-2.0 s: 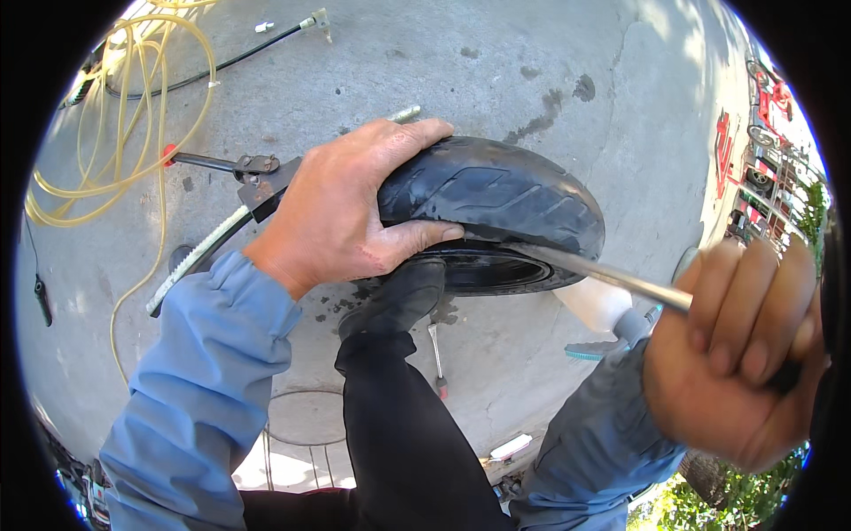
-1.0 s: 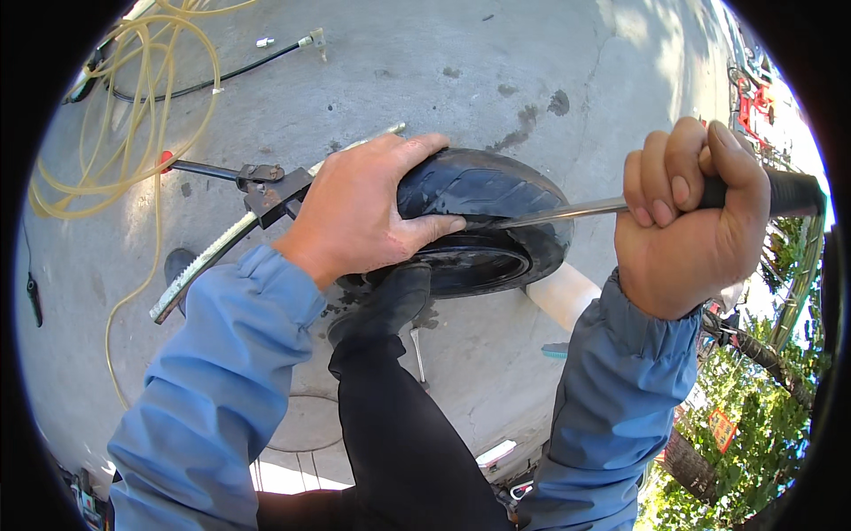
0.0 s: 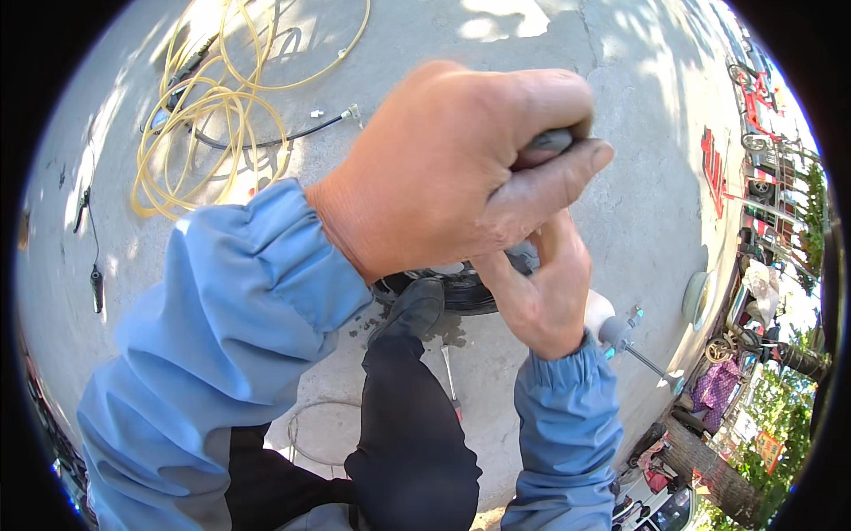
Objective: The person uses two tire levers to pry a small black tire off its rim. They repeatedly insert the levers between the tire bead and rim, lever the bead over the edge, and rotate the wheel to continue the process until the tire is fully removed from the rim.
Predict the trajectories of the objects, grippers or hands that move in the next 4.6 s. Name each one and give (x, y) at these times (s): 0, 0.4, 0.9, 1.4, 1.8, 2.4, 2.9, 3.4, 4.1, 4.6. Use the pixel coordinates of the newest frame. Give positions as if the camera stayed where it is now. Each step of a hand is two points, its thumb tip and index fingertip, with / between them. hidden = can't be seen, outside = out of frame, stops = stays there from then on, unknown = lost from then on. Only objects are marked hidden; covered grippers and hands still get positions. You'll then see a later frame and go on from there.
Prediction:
long screwdriver-style tire lever with black and red handle: (545, 143) (488, 350) (501, 168) (509, 150) (482, 230) (581, 46) (503, 190) (498, 155) (522, 165) (584, 54)
white pump spray bottle with gray and teal top: (605, 323) (605, 323) (596, 320) (605, 344) (546, 351) (550, 333) (564, 349) (547, 370) (557, 364) (561, 363)
left hand: (601, 163)/(550, 155) (567, 326)/(512, 344) (564, 46)/(543, 84) (582, 49)/(568, 81) (579, 46)/(567, 71) (587, 46)/(574, 68) (583, 50)/(568, 70) (554, 34)/(540, 57) (612, 75)/(596, 104) (607, 78)/(591, 107)
right hand: (479, 234)/(510, 195) (576, 391)/(579, 390) (593, 345)/(588, 350) (641, 387)/(613, 380) (611, 371)/(581, 402) (589, 344)/(587, 372) (607, 375)/(595, 391) (585, 399)/(552, 409) (568, 391)/(558, 400) (565, 387)/(559, 398)

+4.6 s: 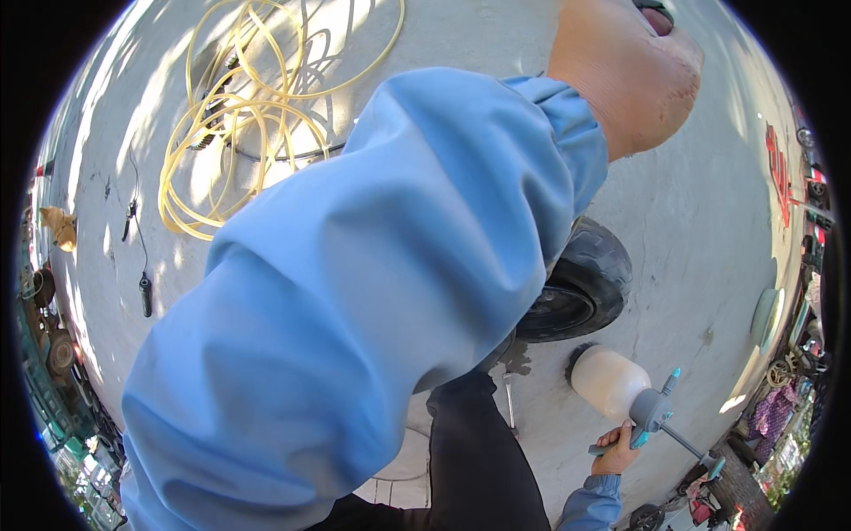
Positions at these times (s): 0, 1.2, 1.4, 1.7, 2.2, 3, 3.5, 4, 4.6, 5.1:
long screwdriver-style tire lever with black and red handle: (654, 19) (519, 150) (507, 143) (474, 113) (492, 176) (157, 472) (359, 497) (431, 466) (485, 510) (469, 484)
white pump spray bottle with gray and teal top: (628, 393) (624, 413) (629, 413) (635, 415) (638, 429) (626, 458) stops
left hand: (688, 50)/(676, 90) outside outside outside outside/(454, 9) (97, 471)/(184, 473) (400, 521)/(360, 487) (469, 490)/(473, 439) outside/(562, 522) (470, 485)/(474, 431)
right hand: (629, 420)/(622, 431) (608, 424)/(603, 429) (606, 423)/(601, 429) (604, 426)/(599, 431) (598, 413)/(590, 420) (563, 480)/(560, 481) outside (447, 514)/(480, 456) (480, 494)/(485, 467) (471, 492)/(473, 477)

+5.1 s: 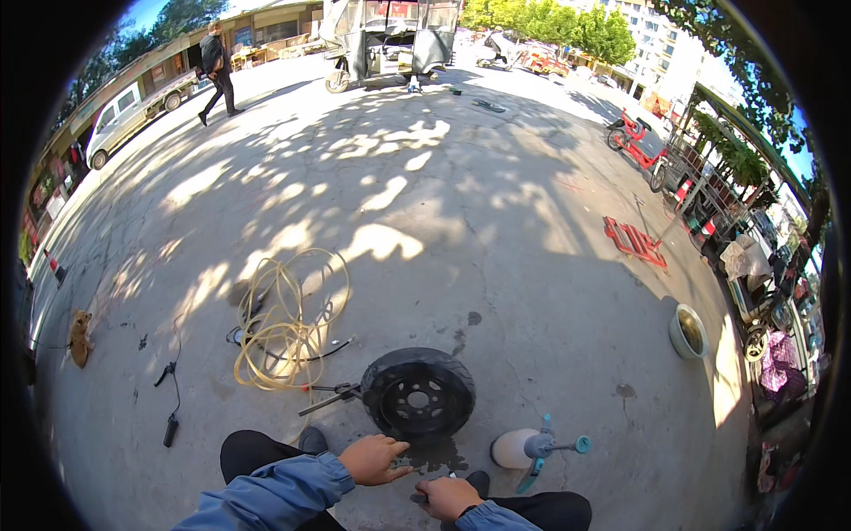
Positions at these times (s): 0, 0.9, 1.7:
long screwdriver-style tire lever with black and red handle: (420, 498) (400, 491) (399, 494)
left hand: (410, 474)/(404, 447) (385, 490)/(398, 472) (387, 493)/(392, 482)
right hand: (423, 501)/(422, 495) (402, 500)/(385, 476) (395, 502)/(385, 480)

